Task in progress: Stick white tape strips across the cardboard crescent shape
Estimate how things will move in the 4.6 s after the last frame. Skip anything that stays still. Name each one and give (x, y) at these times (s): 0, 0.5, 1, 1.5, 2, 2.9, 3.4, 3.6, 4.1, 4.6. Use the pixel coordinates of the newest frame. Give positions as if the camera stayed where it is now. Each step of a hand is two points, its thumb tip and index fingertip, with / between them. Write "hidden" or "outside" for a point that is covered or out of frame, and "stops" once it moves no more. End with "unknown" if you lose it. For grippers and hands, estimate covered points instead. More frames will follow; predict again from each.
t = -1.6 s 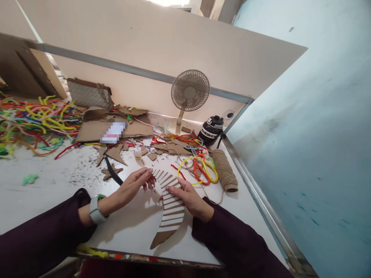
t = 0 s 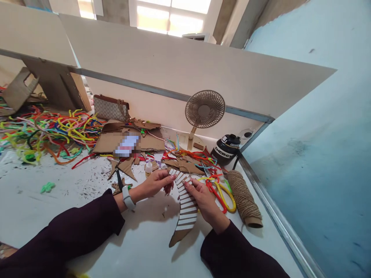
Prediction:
cardboard crescent with white tape strips: (188, 203) (187, 211) (187, 208) (188, 207) (186, 170) (176, 208) (173, 209) (176, 208) (177, 208) (174, 214)
yellow pipe cleaner: (203, 179) (203, 179) (203, 179) (203, 179) (203, 179) (203, 179) (203, 179) (203, 179) (202, 189) (218, 194)
left hand: (177, 175)/(171, 185) (175, 178)/(170, 190) (174, 179)/(172, 187) (170, 172)/(171, 184) (168, 163)/(166, 167) (171, 179)/(170, 168) (166, 230)/(171, 205) (165, 230)/(171, 207) (167, 225)/(171, 203) (195, 193)/(192, 181)
right hand: (184, 181)/(180, 182) (180, 186)/(177, 186) (183, 184)/(179, 184) (183, 186)/(181, 186) (199, 176)/(191, 177) (179, 220)/(184, 237) (203, 192)/(202, 189) (201, 192)/(200, 191) (204, 185)/(205, 186) (215, 184)/(212, 186)

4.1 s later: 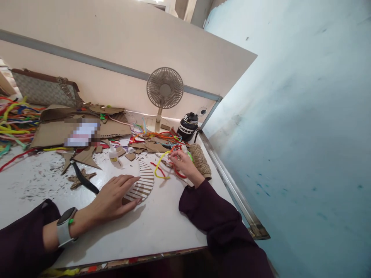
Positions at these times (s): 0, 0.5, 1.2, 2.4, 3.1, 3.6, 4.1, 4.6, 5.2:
nearly empty tape roll: (169, 158) (166, 157) (182, 151) (153, 152) (148, 166) (146, 158) (150, 168) (149, 192) (179, 144)
yellow pipe cleaner: (162, 158) (170, 157) (161, 153) stops
left hand: (137, 197)/(140, 179) (158, 164)/(157, 156) (146, 150)/(147, 151) (138, 147)/(140, 147) (151, 152)/(143, 159) (152, 152)/(144, 158) (151, 152)/(146, 163) (136, 170)/(139, 188) (114, 166)/(117, 176)
right hand: (169, 157)/(170, 159) (175, 153)/(175, 156) (187, 148)/(186, 152) (165, 155)/(165, 159) (156, 158)/(153, 170) (155, 164)/(156, 169) (154, 179)/(156, 178) (157, 198)/(155, 196) (179, 145)/(177, 141)

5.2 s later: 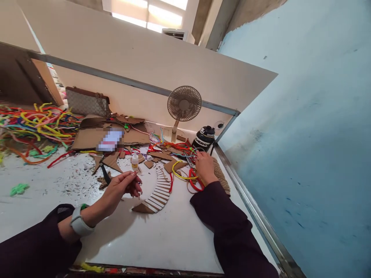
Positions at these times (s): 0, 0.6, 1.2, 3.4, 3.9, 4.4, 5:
thin white tape roll: hidden hidden hidden (135, 138) (147, 139) (177, 169) (168, 192)
large flat cardboard sheet: (110, 138) (110, 138) (110, 138) (92, 131) (95, 135) (100, 141) (107, 144)
smartphone with lit screen: (110, 141) (110, 141) (110, 141) (93, 129) (98, 135) (104, 143) (104, 143)
left hand: (140, 172)/(140, 182) (132, 175)/(127, 198) (101, 138)/(103, 151) (55, 132)/(60, 131) unknown
right hand: (196, 157)/(193, 153) (188, 178)/(185, 176) (186, 179)/(183, 177) (141, 143)/(141, 138) (151, 141)/(151, 140) (184, 161)/(183, 164) (178, 187)/(174, 193)

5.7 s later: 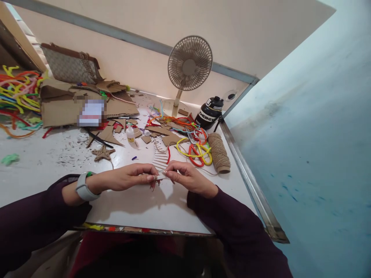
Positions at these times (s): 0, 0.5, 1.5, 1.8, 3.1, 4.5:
thin white tape roll: (161, 177) (159, 177) (158, 181) (159, 179) (167, 167) (179, 171)
left hand: (156, 177)/(157, 183) (157, 175)/(153, 185) (156, 179)/(152, 192) (153, 181)/(156, 189) (154, 171)/(152, 173) (137, 183)/(133, 181)
right hand: (165, 174)/(165, 178) (162, 175)/(163, 180) (161, 177)/(162, 182) (164, 171)/(166, 179) (165, 173)/(164, 176) (175, 169)/(175, 173)

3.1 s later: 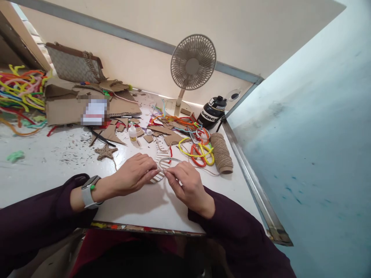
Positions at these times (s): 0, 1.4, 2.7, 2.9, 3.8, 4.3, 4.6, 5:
cardboard crescent with white tape strips: (162, 161) (159, 163) (178, 147) (177, 136) (178, 137) (178, 138) (175, 139) (173, 139)
thin white tape roll: (170, 167) (181, 171) (178, 187) (175, 175) (180, 172) (179, 172) (178, 173) (177, 174)
left hand: (156, 170)/(154, 173) (139, 182)/(136, 180) (163, 170)/(160, 171) (162, 167)/(161, 167) (160, 171)/(163, 172) (161, 173)/(164, 173) (161, 174)/(165, 169) (161, 174)/(164, 170)
right hand: (167, 173)/(166, 176) (178, 169)/(177, 173) (169, 179)/(173, 186) (168, 169)/(171, 175) stops

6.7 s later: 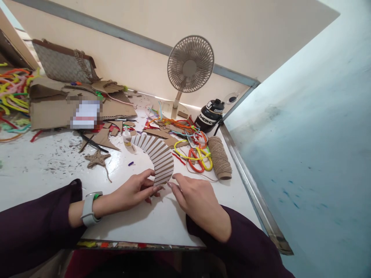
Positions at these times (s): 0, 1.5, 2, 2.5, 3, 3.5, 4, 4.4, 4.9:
cardboard crescent with white tape strips: (161, 155) (160, 158) (156, 158) (148, 154) (145, 154) stops
thin white tape roll: hidden (183, 184) (177, 186) (171, 171) (171, 176) stops
red and yellow handled scissors: (198, 158) (198, 158) (198, 158) (198, 158) (198, 158) (196, 162) (219, 193) (229, 245) (226, 249)
yellow pipe cleaner: (180, 142) (180, 142) (180, 142) (180, 142) (180, 142) (179, 144) (180, 163) (174, 177) (194, 156)
left hand: (160, 188)/(158, 180) (157, 191)/(162, 180) (162, 188)/(161, 179) (159, 180)/(154, 182) (159, 179)/(153, 179) (158, 179)/(152, 178) stops
right hand: (170, 185)/(174, 187) (171, 184)/(169, 188) (167, 187)/(167, 192) (163, 182)/(161, 175) (202, 167)/(200, 166) (200, 166)/(202, 163) (214, 194)/(229, 210) (227, 247)/(244, 263) (216, 258)/(212, 256)

